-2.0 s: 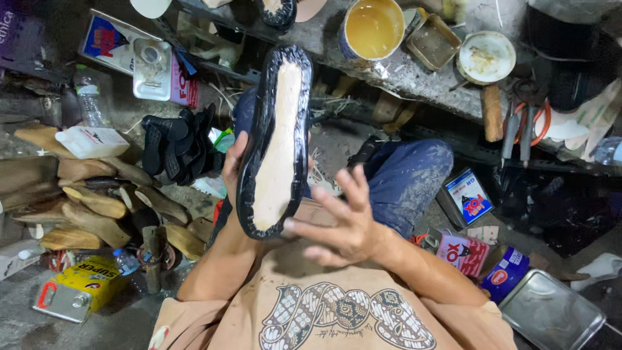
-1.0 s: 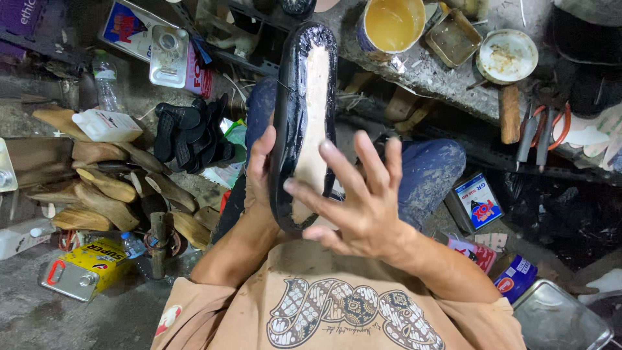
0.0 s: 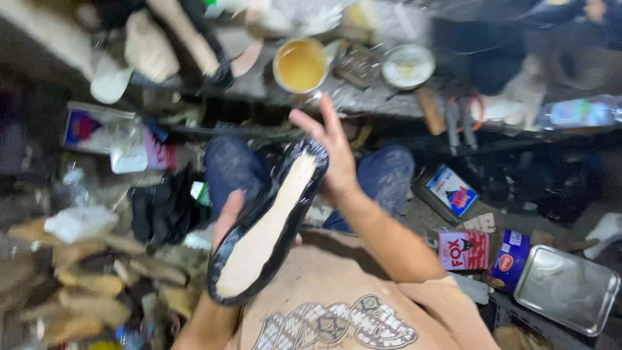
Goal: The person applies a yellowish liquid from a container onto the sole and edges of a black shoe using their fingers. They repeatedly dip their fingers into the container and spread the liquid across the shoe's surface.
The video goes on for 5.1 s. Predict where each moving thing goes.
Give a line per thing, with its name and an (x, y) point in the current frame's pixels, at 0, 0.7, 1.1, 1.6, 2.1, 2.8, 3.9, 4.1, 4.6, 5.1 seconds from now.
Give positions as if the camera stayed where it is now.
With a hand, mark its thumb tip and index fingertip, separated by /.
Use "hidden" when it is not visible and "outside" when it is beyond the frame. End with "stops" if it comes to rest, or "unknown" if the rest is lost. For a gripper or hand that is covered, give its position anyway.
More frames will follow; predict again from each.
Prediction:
black shoe on a wooden last: (269, 222) (466, 2) outside outside outside stops
black shoe on a wooden last: hidden outside outside outside outside (160, 85) (247, 232) (263, 241) (273, 247) (270, 249)
left hand: (236, 198)/(297, 208) outside outside outside outside (84, 97)/(154, 67) (234, 254)/(233, 194) (254, 267)/(257, 196) (267, 277)/(270, 207) (261, 276)/(264, 206)
right hand: (310, 131)/(326, 103) (384, 195)/(403, 177) (376, 197)/(390, 178) (370, 195)/(385, 174) (369, 197)/(391, 177) (354, 154)/(372, 122) (327, 176)/(323, 132) (296, 245)/(291, 194) (303, 254)/(291, 207) (322, 245)/(298, 218)

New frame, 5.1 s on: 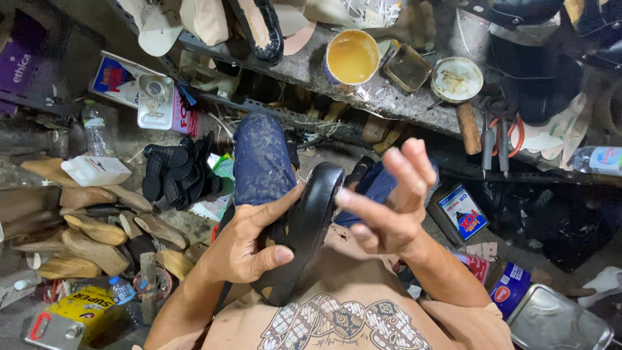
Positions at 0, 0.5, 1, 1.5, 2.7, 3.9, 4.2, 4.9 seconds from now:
black shoe on a wooden last: (299, 231) (301, 229) (303, 226) (303, 228) (292, 220) (272, 217) (278, 221) (280, 225)
left hand: (291, 256)/(304, 188) (286, 251)/(301, 189) (291, 228)/(314, 164) (296, 225)/(315, 167) (278, 206)/(296, 163) (245, 188)/(267, 156) (256, 194)/(273, 161) (265, 199)/(275, 162)
right hand: (358, 238)/(339, 207) (353, 226)/(339, 184) (349, 209)/(339, 158) (353, 209)/(340, 162) (315, 240)/(303, 213) (327, 222)/(317, 181) (306, 273)/(290, 236) (320, 297)/(296, 266)

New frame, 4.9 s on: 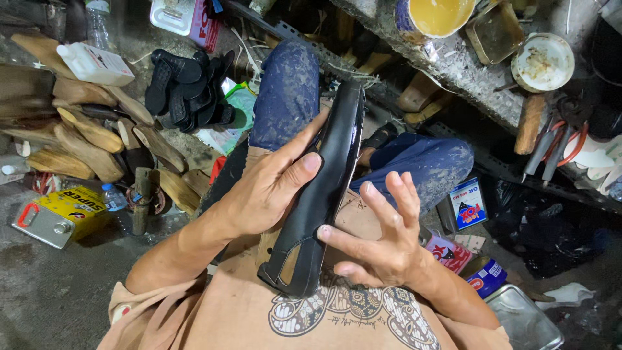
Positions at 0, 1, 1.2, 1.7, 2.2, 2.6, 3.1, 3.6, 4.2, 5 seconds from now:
black shoe on a wooden last: (317, 191) (316, 192) (317, 193) (322, 194) (325, 191) (327, 194) (328, 195) (332, 195) (323, 192) (314, 172)
left hand: (315, 161)/(329, 116) (315, 161)/(332, 117) (316, 164)/(333, 117) (325, 166)/(344, 119) (327, 167)/(346, 118) (330, 170)/(349, 118) (330, 171)/(349, 118) (336, 169)/(353, 120) (329, 165)/(345, 121) (303, 141)/(315, 102)
right hand: (345, 279)/(323, 238) (356, 235)/(340, 199) (356, 241)/(338, 204) (372, 222)/(355, 183) (380, 220)/(355, 181) (400, 188)/(377, 140) (407, 185)/(378, 138) (438, 123)/(493, 60) (394, 152)/(411, 106) (351, 170)/(379, 123)

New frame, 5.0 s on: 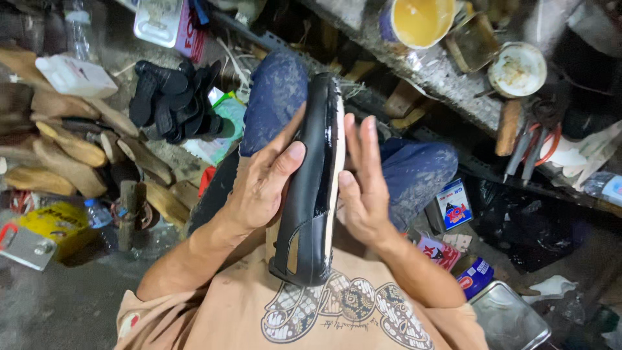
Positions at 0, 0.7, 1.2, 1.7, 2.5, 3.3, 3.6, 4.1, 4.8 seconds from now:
black shoe on a wooden last: (310, 181) (293, 142) (291, 126) (331, 159) (340, 171) (333, 167) (333, 165) (329, 164) (319, 182)
left hand: (299, 151)/(308, 112) (262, 128)/(282, 101) (269, 110)/(266, 71) (330, 146)/(326, 88) (341, 171)/(341, 108) (335, 162)/(336, 101) (336, 158)/(336, 99) (334, 145)/(332, 97) (325, 148)/(324, 130)
right hand: (345, 178)/(371, 131) (405, 66)/(430, 16) (406, 77)/(441, 54) (348, 261)/(339, 205) (369, 265)/(353, 220) (347, 285)/(340, 244) (351, 265)/(335, 226) (349, 277)/(334, 250) (354, 259)/(339, 213)

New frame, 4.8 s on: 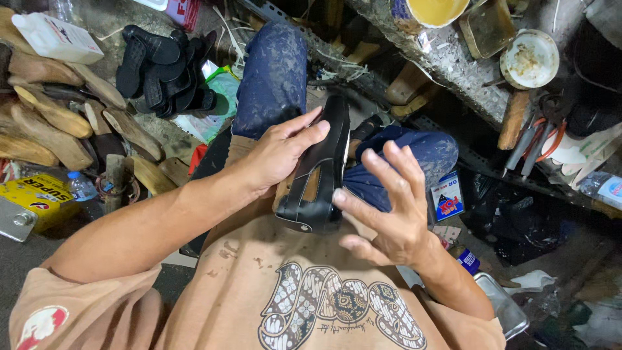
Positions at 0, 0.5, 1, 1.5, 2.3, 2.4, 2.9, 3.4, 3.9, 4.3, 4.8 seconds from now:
black shoe on a wooden last: (317, 167) (315, 171) (318, 155) (324, 159) (320, 163) (318, 165) (316, 173) (311, 159) (306, 66) (317, 132) (294, 101)
left hand: (325, 131)/(325, 112) (325, 135)/(323, 122) (324, 124)/(319, 89) (332, 140)/(331, 91) (331, 145)/(331, 95) (330, 141)/(331, 97) (332, 143)/(331, 118) (325, 121)/(323, 105) (262, 93)/(306, 88) (299, 95)/(325, 101) (268, 64)/(296, 63)
right hand: (351, 250)/(337, 201) (339, 259)/(330, 219) (364, 261)/(344, 215) (363, 279)/(335, 237) (381, 216)/(367, 185) (394, 202)/(403, 168) (350, 211)/(356, 175) (373, 187)/(383, 150) (429, 99)/(419, 79) (413, 33)/outside (424, 52)/outside

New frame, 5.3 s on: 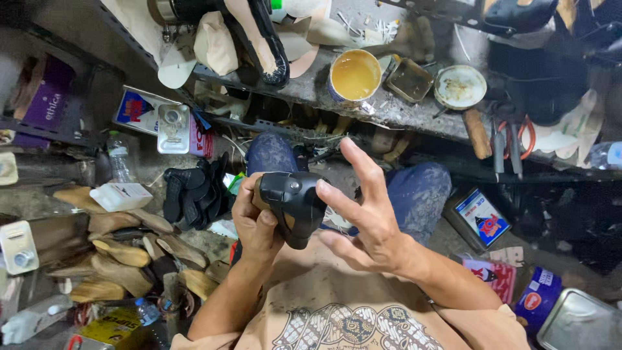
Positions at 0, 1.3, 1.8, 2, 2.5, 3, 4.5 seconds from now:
left hand: (265, 213)/(268, 184) (276, 194)/(285, 185) (276, 183)/(287, 178) (277, 181)/(287, 178) (277, 182)/(284, 172) (278, 185)/(285, 176) (277, 203)/(282, 183)
right hand: (324, 240)/(317, 199) (332, 211)/(362, 178) (324, 208)/(339, 183) (323, 215)/(316, 202) (332, 235)/(317, 204) (332, 220)/(323, 188) (361, 222)/(340, 186)

